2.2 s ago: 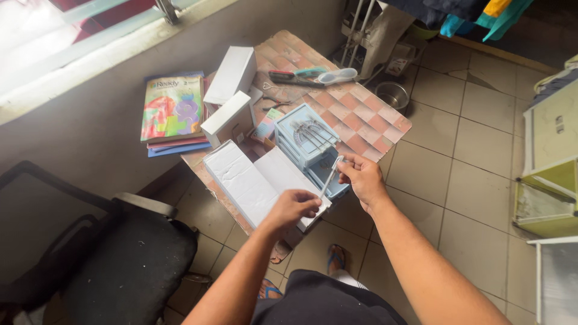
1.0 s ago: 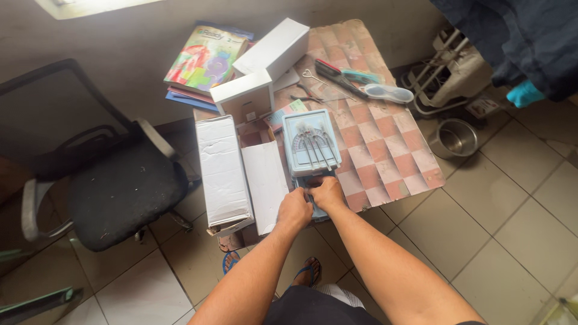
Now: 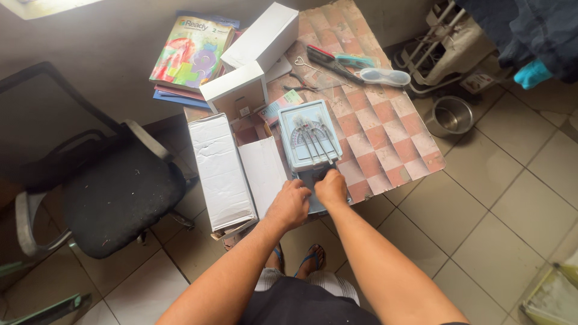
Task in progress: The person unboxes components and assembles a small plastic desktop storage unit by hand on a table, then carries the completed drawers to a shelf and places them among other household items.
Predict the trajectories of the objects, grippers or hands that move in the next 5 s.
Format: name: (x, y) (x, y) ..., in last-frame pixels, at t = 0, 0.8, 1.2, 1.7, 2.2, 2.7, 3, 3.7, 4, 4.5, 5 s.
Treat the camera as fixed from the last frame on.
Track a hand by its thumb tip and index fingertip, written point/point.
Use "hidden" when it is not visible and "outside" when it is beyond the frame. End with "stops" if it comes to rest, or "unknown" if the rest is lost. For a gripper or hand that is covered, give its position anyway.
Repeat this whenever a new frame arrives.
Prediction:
small metal ring: hidden (321, 170) (313, 173) (311, 165) (323, 146) (322, 148) (333, 143) (288, 161) (279, 167) (261, 161) (258, 170)
left hand: (305, 201)/(308, 195) (312, 170)/(319, 174) (305, 167)/(314, 174) (304, 164)/(310, 170) (272, 143)/(290, 150) (256, 136)/(294, 142) (259, 135)/(300, 140) (242, 131)/(298, 116) (252, 130)/(297, 118) (240, 127)/(274, 116) (224, 132)/(272, 123)
right hand: (319, 180)/(324, 178) (331, 172)/(326, 170) (320, 173)/(317, 166) (318, 163)/(315, 162) (325, 155)/(320, 158) (332, 156)/(328, 156) (339, 153)/(331, 155) (299, 166)/(298, 156) (301, 177)/(300, 162) (341, 182)/(344, 177) (338, 188)/(341, 186)

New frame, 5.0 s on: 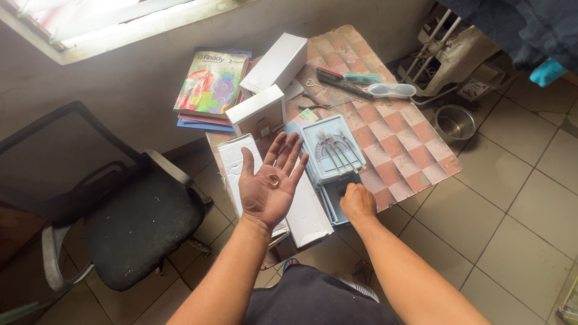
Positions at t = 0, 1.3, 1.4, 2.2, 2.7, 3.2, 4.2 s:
small metal ring: (273, 180) (266, 192) (268, 189) (290, 181) (292, 182) hidden hidden
larger thin metal ring: hidden hidden (342, 195) (293, 159) (289, 160) (350, 162) hidden
left hand: (241, 148)/(283, 136) (234, 163)/(274, 152) (237, 161)/(277, 150) (263, 148)/(307, 145) (265, 149)/(308, 145) (275, 145)/(297, 154) (311, 190)/(311, 178)
right hand: (346, 195)/(349, 193) (351, 200)/(355, 197) (349, 199)/(353, 198) (318, 170)/(321, 154) (306, 173)/(310, 160) (365, 152)/(361, 159) (324, 189)/(322, 192)

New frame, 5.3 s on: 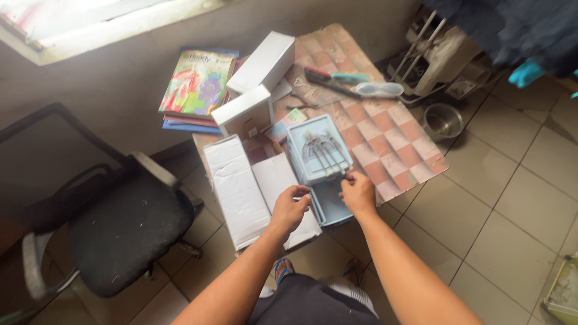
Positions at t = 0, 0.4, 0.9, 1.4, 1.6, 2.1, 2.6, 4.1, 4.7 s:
clear ballpoint pen: (339, 152) (339, 152) (344, 157) (363, 156) (379, 157) (384, 201) (359, 204) hidden hidden
left hand: (308, 196)/(309, 191) (315, 186)/(316, 184) (321, 188)/(323, 188) (323, 192)/(326, 193) (320, 190)/(323, 191) (319, 186)/(321, 188) (332, 199)/(334, 199) (313, 206)/(309, 204) (324, 204)/(319, 213)
right hand: (343, 180)/(342, 179) (351, 164)/(360, 161) (346, 171)/(355, 168) (363, 167)/(363, 166) (377, 175)/(375, 175) (380, 213)/(379, 213) (350, 218)/(346, 219) (348, 182)/(349, 184) (342, 179)/(342, 185)

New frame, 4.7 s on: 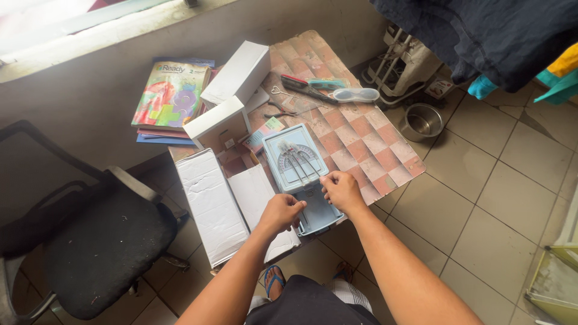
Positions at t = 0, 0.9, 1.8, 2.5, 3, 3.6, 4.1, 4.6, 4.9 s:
clear ballpoint pen: (308, 162) (307, 179) hidden hidden hidden hidden hidden hidden hidden
clear ballpoint pen: (300, 164) (300, 164) (300, 164) (300, 164) (298, 153) (300, 178) (320, 208) (313, 197) hidden
left hand: (304, 203)/(299, 212) (308, 183)/(314, 181) (300, 207)/(298, 201) (306, 210)/(308, 205) (296, 199)/(299, 199) (307, 185)/(313, 181) (322, 207)/(321, 213) (313, 200)/(311, 209) (303, 201)/(301, 205)
right hand: (321, 178)/(322, 184) (320, 199)/(318, 194) (307, 210)/(310, 208) (314, 173)/(318, 168) (312, 167)/(316, 166) (317, 197)/(313, 195) (348, 192)/(343, 196) (378, 203)/(373, 206) (380, 200)/(376, 204)

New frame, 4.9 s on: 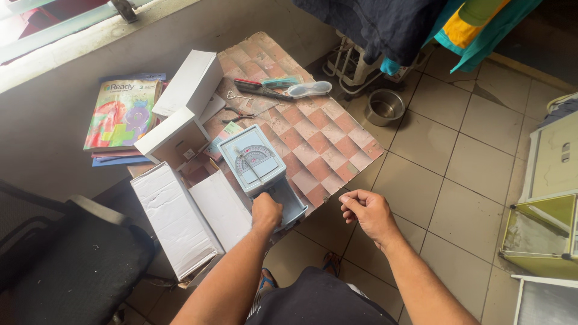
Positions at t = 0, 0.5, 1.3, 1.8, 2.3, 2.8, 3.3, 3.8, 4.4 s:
clear ballpoint pen: (250, 168) (250, 168) (253, 141) (253, 140) (292, 158) (322, 170) (333, 168) (315, 188) (303, 218)
left hand: (276, 207)/(275, 211) (281, 189)/(279, 205) (262, 155)/(264, 153) (268, 162)/(277, 156) (299, 186)/(306, 182) (286, 189)/(294, 188) (273, 191)/(280, 190) (271, 202)/(278, 200) (299, 210)/(300, 217)
right hand: (344, 198)/(341, 202) (341, 198)/(337, 198) (341, 196)/(336, 196) (339, 193)/(335, 193) (318, 178)/(315, 176) (323, 171)/(321, 176) (337, 171)/(329, 168) (318, 184)/(315, 188) (304, 221)/(306, 223)

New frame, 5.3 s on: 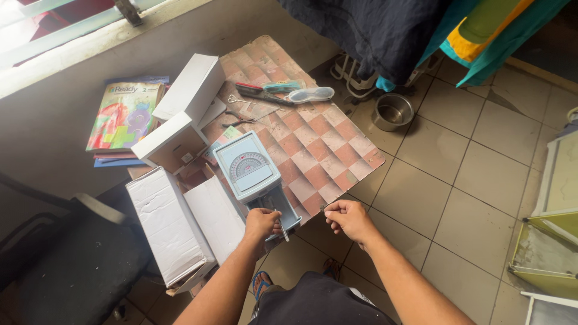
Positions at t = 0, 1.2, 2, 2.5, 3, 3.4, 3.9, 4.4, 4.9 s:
light blue plastic drawer: (276, 212) (276, 212) (276, 212) (276, 212) (264, 226) (264, 205) (271, 200) (273, 193) (273, 193)
plastic drawer with assorted trinkets: hidden hidden hidden hidden hidden (281, 224) (281, 224) (285, 216) (282, 209)
left hand: (279, 213)/(278, 216) (272, 224)/(272, 221) (276, 254)/(271, 244) (271, 248)/(270, 248) (261, 221)/(260, 204) (253, 217)/(259, 194) (256, 219)/(263, 191) stops
right hand: (328, 212)/(326, 213) (280, 226)/(286, 223) (276, 224)/(283, 219) (302, 228)/(309, 224) (299, 220)/(299, 220) (290, 206)/(290, 198) (293, 196)/(290, 187) (299, 231)/(297, 232) (294, 221)/(291, 221)

